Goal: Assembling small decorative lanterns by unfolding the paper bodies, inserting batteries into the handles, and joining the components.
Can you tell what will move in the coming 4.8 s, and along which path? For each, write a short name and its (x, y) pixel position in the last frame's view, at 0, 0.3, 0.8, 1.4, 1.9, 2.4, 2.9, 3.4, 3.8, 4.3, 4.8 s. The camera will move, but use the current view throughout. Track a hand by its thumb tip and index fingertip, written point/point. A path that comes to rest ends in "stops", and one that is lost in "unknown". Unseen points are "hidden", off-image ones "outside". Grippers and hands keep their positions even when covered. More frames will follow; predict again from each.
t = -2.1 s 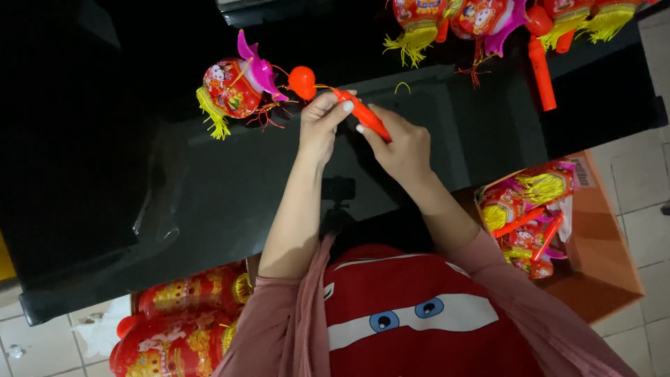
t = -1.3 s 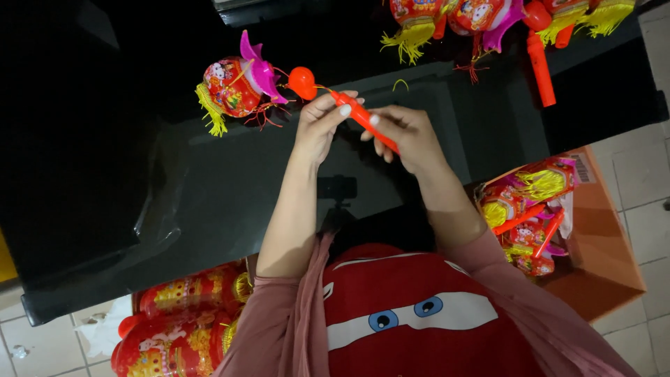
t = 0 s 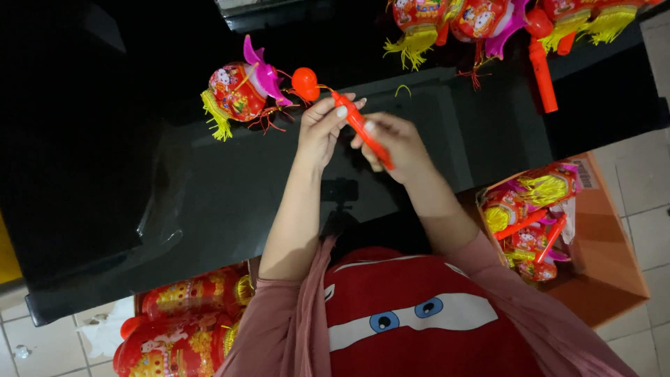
red lantern with pink roof and yellow tassel: (239, 92) (239, 92) (239, 92) (339, 126) (362, 156) (310, 100) (307, 102) (311, 95) (310, 98) (312, 97) (322, 95)
red plastic handle tube: (365, 134) (363, 125) (365, 125) (404, 143) (423, 106) (382, 94) (377, 97) (377, 102) stops
left hand: (349, 108)/(351, 96) (348, 107)/(348, 96) (355, 112)/(355, 99) (294, 173)/(285, 136) (368, 182)/(356, 102) (291, 96)/(305, 84) (290, 98)/(302, 84) (297, 95)/(304, 76) (298, 97)/(299, 75) (308, 102)/(294, 63) (335, 114)/(287, 56)
right hand: (368, 125)/(359, 120) (347, 142)/(373, 101) (351, 136)/(363, 116) (410, 141)/(391, 145) (430, 104)/(409, 91) (387, 82)/(370, 80) (379, 92)/(365, 84) (379, 92)/(365, 86) (377, 97)/(363, 96) (382, 97)/(365, 86) (372, 113)/(364, 91)

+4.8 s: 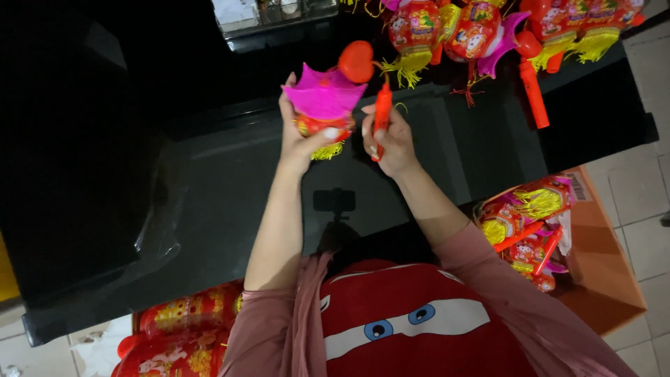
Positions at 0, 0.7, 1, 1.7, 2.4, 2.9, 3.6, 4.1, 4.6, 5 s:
red lantern with pink roof and yellow tassel: (325, 113) (338, 116) (351, 119) (389, 111) (423, 145) (411, 134) (388, 119) (398, 106) (361, 108) (348, 107)
red plastic handle tube: (381, 124) (377, 126) (380, 134) (396, 150) hidden hidden (437, 135) (442, 130) (406, 140) (408, 137)
left hand: (338, 132)/(291, 76) (344, 133)/(316, 86) (332, 124)/(333, 91) (332, 147)/(335, 147) (364, 142)/(371, 134) (354, 141)/(358, 137) (409, 183)/(351, 96) (372, 169)/(376, 172) (400, 137)/(328, 92) (365, 131)/(312, 79)
right hand: (373, 131)/(366, 109) (351, 148)/(365, 106) (358, 148)/(363, 106) (399, 142)/(397, 131) (414, 147)/(413, 127) (412, 155)/(412, 125) (389, 159)/(400, 117) (398, 150)/(410, 155) (372, 142)/(402, 98) (370, 139)/(374, 144)

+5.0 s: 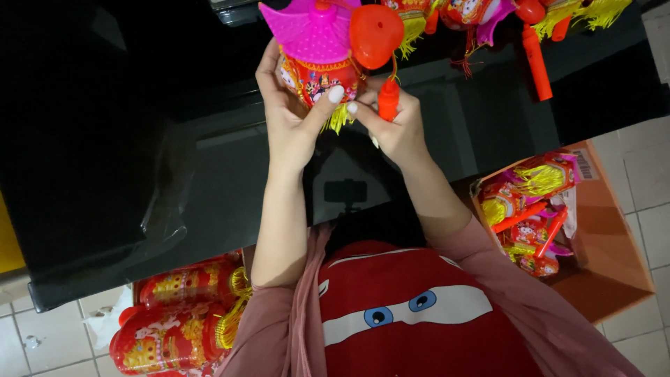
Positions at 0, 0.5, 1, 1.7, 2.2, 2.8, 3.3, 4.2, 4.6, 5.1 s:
red lantern with pink roof and yellow tassel: (318, 69) (295, 67) (321, 78) (310, 80) (313, 92) (302, 96) (298, 86) (251, 62) stops
red plastic handle tube: (388, 105) (390, 120) (401, 80) (399, 107) (403, 99) (386, 99) (373, 106) (367, 100) stops
left hand: (336, 94)/(281, 40) (315, 90)/(253, 52) (336, 106)/(284, 57) (310, 103)/(273, 62) (303, 105)/(282, 71) (319, 92)/(279, 81) (347, 104)/(335, 85) (338, 76)/(344, 66) (332, 79)/(337, 67) (331, 85)/(335, 72)
right hand: (349, 107)/(353, 112) (390, 111)/(374, 114) (366, 95)/(373, 82) (408, 99)/(385, 93) (407, 97)/(383, 100) (388, 88)/(369, 85) (375, 102)/(360, 85) (370, 114)/(373, 102) (378, 111)/(384, 102) (376, 111)/(385, 100)

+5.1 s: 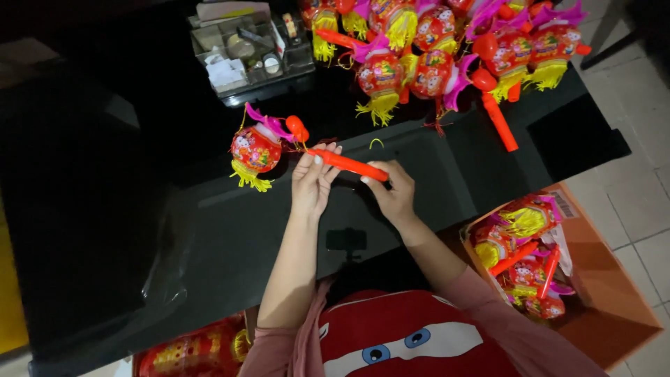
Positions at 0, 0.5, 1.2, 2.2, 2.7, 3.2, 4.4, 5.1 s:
red plastic handle tube: (354, 167) (352, 166) (352, 171) (319, 202) (360, 138) (336, 169) (364, 147) (335, 169)
blue and white battery: hidden hidden hidden (311, 167) (314, 167) (324, 169) (319, 128) (319, 128)
blue and white battery: hidden hidden hidden hidden (319, 172) (329, 175) (333, 146) (333, 146)
left hand: (320, 156)/(324, 145) (319, 155)/(323, 142) (320, 154)/(325, 143) (296, 149)/(310, 142) (300, 146)/(315, 139) (307, 150)/(322, 144) (303, 145)/(311, 136) (302, 149)/(309, 136)
right hand: (362, 176)/(368, 166) (362, 177)/(370, 166) (363, 184)/(361, 171) (322, 206)/(316, 201) (360, 127)/(354, 123) (324, 180)/(326, 160) (365, 146)/(363, 139) (338, 183)/(340, 173)

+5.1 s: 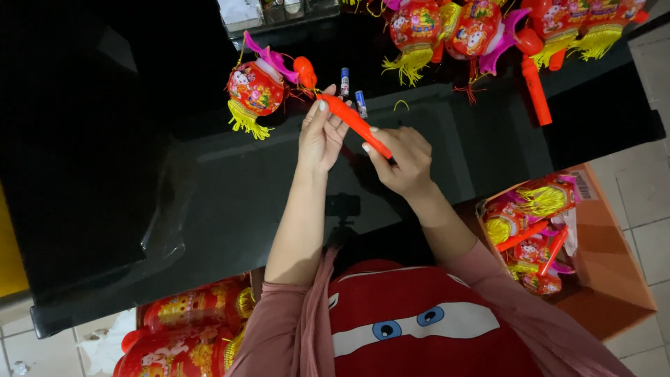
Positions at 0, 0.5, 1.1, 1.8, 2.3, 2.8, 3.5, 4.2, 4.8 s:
left hand: (325, 103)/(333, 89) (330, 104)/(332, 95) (334, 104)/(331, 96) (336, 106)/(334, 93) (334, 104)/(335, 93) (344, 101)/(347, 90) (343, 106)/(344, 91) (334, 101)/(336, 99) (340, 105)/(343, 91)
right hand: (367, 143)/(370, 132) (375, 141)/(375, 124) (377, 139)/(389, 126) (385, 135)/(389, 150) (381, 133)/(384, 138) (372, 132)/(380, 124) (382, 126)/(382, 125) (367, 139)/(377, 132) (383, 130)/(385, 129)

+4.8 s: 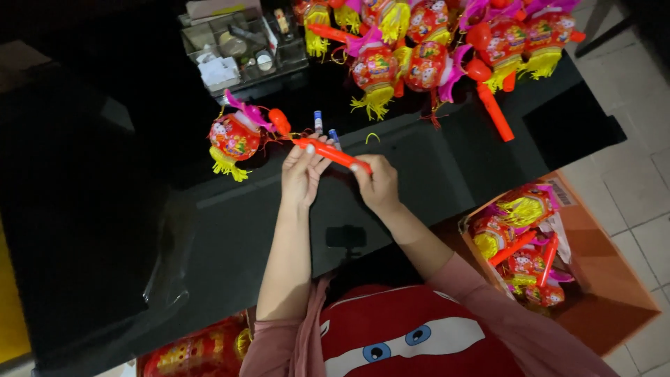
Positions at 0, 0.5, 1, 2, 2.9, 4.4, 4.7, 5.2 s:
left hand: (314, 146)/(316, 133) (314, 147)/(316, 134) (318, 150)/(318, 135) (309, 146)/(315, 136) (313, 152)/(320, 140) (326, 152)/(328, 141) (318, 145)/(324, 139) (320, 148)/(325, 137)
right hand: (355, 164)/(358, 163) (353, 170)/(352, 166) (346, 174)/(347, 171) (347, 171)/(351, 168) (351, 167)/(356, 187) (346, 176)/(347, 174) (342, 174)/(348, 168) (343, 174)/(347, 157)

